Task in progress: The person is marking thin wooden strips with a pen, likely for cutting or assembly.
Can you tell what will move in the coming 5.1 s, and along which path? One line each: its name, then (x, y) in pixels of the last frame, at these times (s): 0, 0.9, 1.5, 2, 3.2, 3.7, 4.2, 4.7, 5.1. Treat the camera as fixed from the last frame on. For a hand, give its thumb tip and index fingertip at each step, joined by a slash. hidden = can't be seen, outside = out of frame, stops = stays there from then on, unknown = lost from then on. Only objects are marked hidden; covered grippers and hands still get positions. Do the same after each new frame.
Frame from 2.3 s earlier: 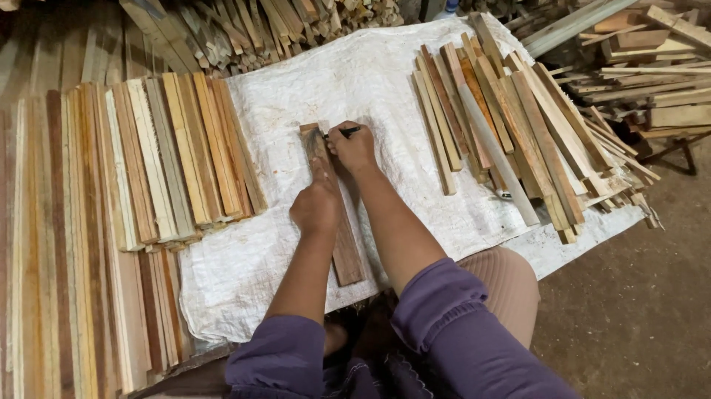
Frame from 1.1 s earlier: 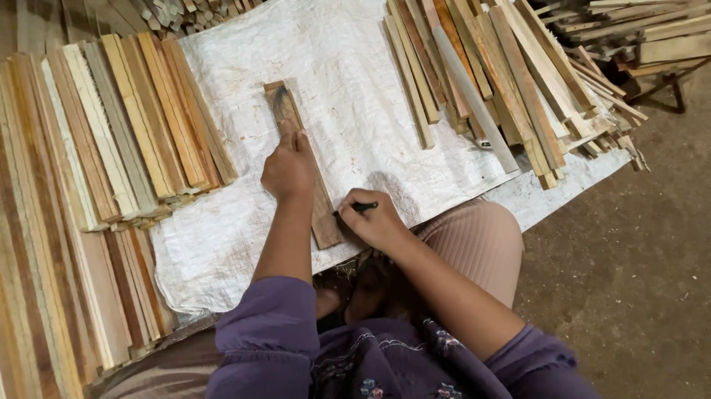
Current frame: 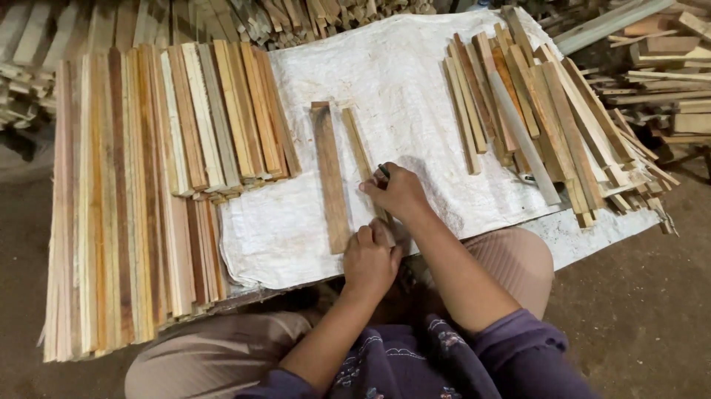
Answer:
black pen: (382, 172) (270, 95) (474, 153) (402, 221) (396, 235) stops
wide wooden template with dark-stained end: (330, 177) (330, 177) (339, 173) (327, 191) (354, 162) stops
thin tan wooden strip: (364, 166) (262, 109) hidden hidden hidden hidden hidden hidden hidden
thin pale wooden strip: (461, 116) (461, 116) (462, 115) (377, 165) (371, 172) hidden hidden hidden hidden
left hand: (398, 248)/(376, 222) (286, 165)/(266, 158) (359, 197)/(335, 185) (350, 210)/(315, 198) (356, 154)/(336, 147) (352, 158)/(339, 149) stops
right hand: (365, 188)/(378, 182) (256, 109)/(263, 102) (470, 162)/(482, 162) (398, 222)/(407, 213) (381, 243)/(382, 217) stops

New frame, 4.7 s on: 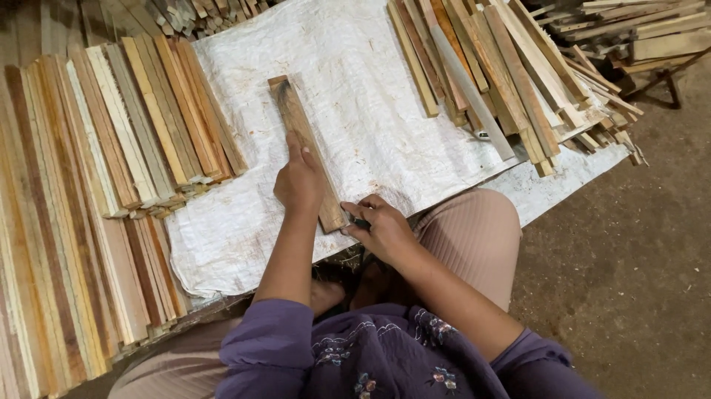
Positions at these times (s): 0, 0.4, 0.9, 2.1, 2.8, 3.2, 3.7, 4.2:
black pen: (360, 223) (359, 223) (368, 152) (322, 98) (337, 157) (358, 204) (373, 220) (342, 155)
wide wooden template with dark-stained end: (306, 155) (308, 156) (310, 155) (308, 159) (303, 158) (303, 158) (301, 158) (277, 159)
left hand: (304, 149)/(290, 136) (306, 151)/(293, 140) (307, 150)/(295, 139) (307, 151)/(306, 154) (307, 153)/(304, 155) (302, 150)/(294, 144) (296, 152)/(288, 141) (354, 231)/(325, 211)
right hand: (348, 233)/(343, 207) (347, 234)/(343, 208) (346, 148)/(344, 168) (310, 101)/(308, 103) (330, 157)/(325, 162) (345, 204)/(342, 208) (358, 223)/(360, 230) (321, 166)/(336, 165)

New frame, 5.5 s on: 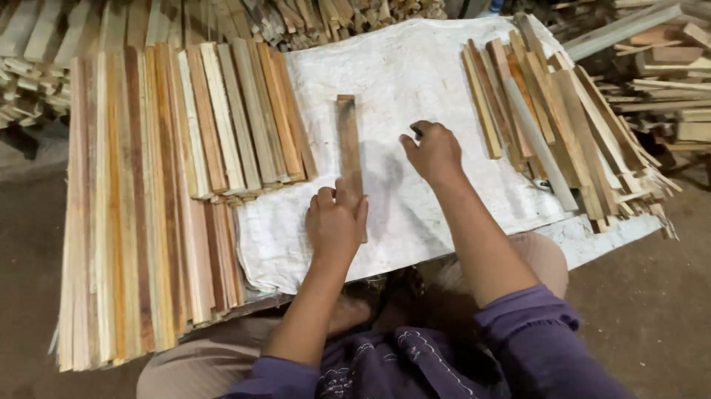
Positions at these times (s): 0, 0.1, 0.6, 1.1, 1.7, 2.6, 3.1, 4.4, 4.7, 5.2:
black pen: (417, 131) (463, 133) (476, 148) (408, 246) (418, 262) (406, 244) stops
wide wooden template with dark-stained end: (351, 166) (347, 167) (340, 168) (337, 181) (371, 184) (360, 178) stops
thin yellowish wooden strip: (481, 104) (481, 104) (482, 102) (403, 177) (397, 192) hidden hidden hidden hidden hidden
left hand: (368, 199)/(344, 189) (374, 198)/(346, 191) (358, 197)/(330, 182) (367, 209)/(335, 200) (383, 171)/(359, 167) (366, 156)/(345, 151) stops
right hand: (406, 141)/(415, 130) (452, 144)/(467, 133) (482, 152)/(491, 153) (400, 247)/(409, 241) (391, 260)/(397, 235) (394, 256)/(396, 227) stops

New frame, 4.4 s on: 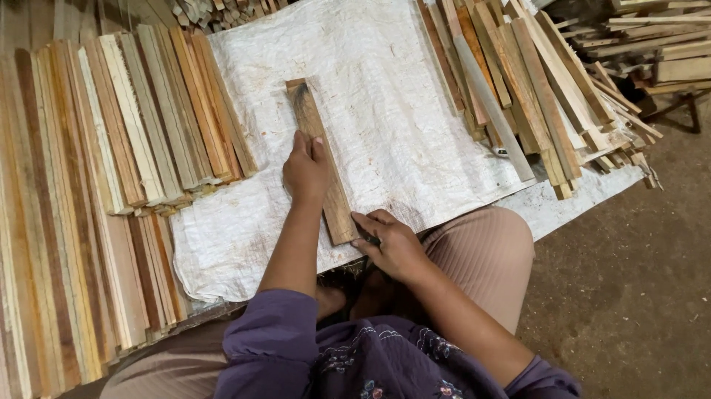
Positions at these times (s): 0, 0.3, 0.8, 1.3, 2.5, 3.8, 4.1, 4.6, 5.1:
black pen: (369, 236) (369, 236) (369, 236) (370, 236) (369, 219) (333, 92) (342, 111) (354, 153) (374, 218)
left hand: (318, 143)/(299, 135) (317, 141)/(299, 133) (318, 141)/(300, 134) (315, 141)/(299, 134) (317, 141)/(313, 130) (317, 147)/(315, 135) stops
right hand: (354, 246)/(354, 217) (354, 247)/(353, 218) (354, 246)/(354, 217) (355, 245)/(353, 217) (359, 234)/(369, 225) (323, 92)/(319, 94) (331, 111)/(328, 114) (341, 153)/(338, 158) (358, 214)/(356, 218)

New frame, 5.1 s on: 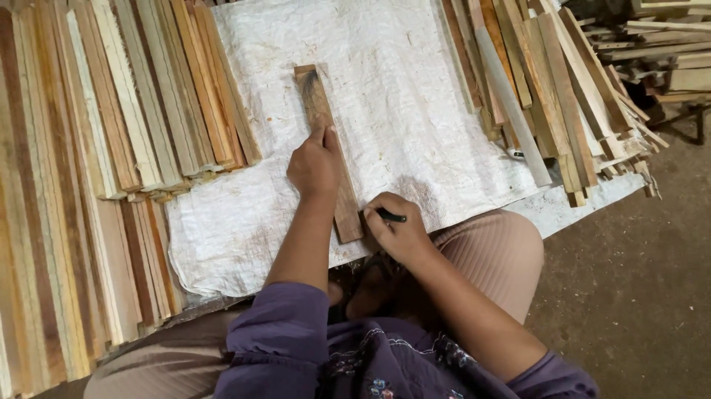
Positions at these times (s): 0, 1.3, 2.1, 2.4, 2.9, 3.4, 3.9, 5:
black pen: (386, 215) (346, 147) (84, 86) (99, 104) (491, 133) (405, 195) (364, 264) (381, 239)
wide wooden template with dark-stained end: (328, 154) (297, 158) (297, 158) (297, 158) (311, 155) (304, 155) (296, 162) (325, 166)
thin yellowish wooden strip: hidden (331, 150) (71, 113) (72, 107) (81, 116) stops
thin grey wooden strip: (512, 106) (512, 106) (512, 106) (512, 106) (528, 112) (383, 128) (334, 170) (342, 171)
left hand: (332, 131)/(325, 126) (371, 235)/(351, 212) (143, 188)/(114, 180) (153, 191)/(116, 177) (325, 213)/(305, 201) (324, 207)/(294, 194) (319, 227)/(329, 239) (308, 133)/(292, 125)
right hand: (369, 210)/(367, 214) (338, 167)/(352, 155) (84, 113)/(110, 89) (89, 121)/(109, 97) (482, 137)/(508, 116) (387, 202)/(401, 193) (350, 268)/(346, 248) (367, 255)/(366, 216)

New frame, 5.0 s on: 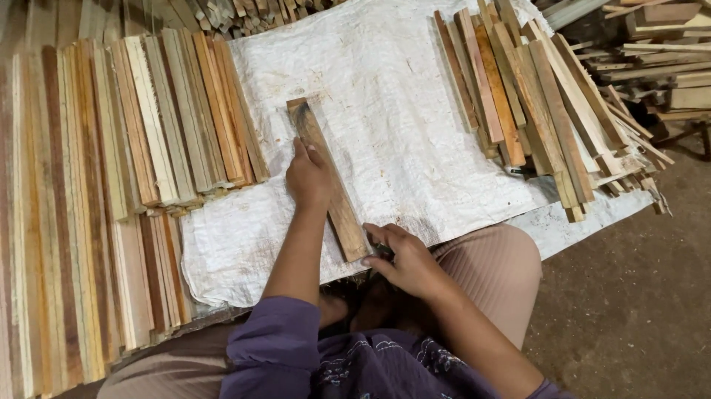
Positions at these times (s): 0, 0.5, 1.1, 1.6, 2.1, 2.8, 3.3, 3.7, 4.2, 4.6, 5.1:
black pen: (380, 248) (379, 252) (374, 255) (362, 112) (341, 100) (360, 169) (382, 229) (394, 249) (398, 205) (338, 165) (146, 100)
wide wooden template with dark-stained end: (328, 180) (327, 179) (328, 180) (330, 182) (330, 183) (326, 181) (325, 180) (325, 182) (301, 181) (299, 172) (299, 172)
thin grey wooden strip: (341, 183) (340, 182) (341, 183) (342, 185) (342, 185) (342, 185) (342, 185) (342, 185) (342, 185) (320, 169) (110, 127)
left hand: (312, 148)/(297, 141) (312, 149)/(299, 144) (322, 150)/(315, 141) (327, 151)/(321, 147) (321, 148)/(313, 135) (322, 146)/(320, 148) (325, 144)/(316, 140) (325, 146)/(313, 136) (328, 173)/(311, 160) (364, 246)/(340, 221) (179, 196)/(154, 188)
right hand: (366, 264)/(365, 227) (366, 264)/(363, 231) (362, 262)/(360, 234) (361, 90)/(342, 112) (331, 100)/(328, 104) (348, 171)/(345, 174) (365, 228)/(362, 233) (375, 254)/(374, 260) (381, 204)/(377, 223) (333, 182)/(345, 174) (151, 123)/(164, 109)

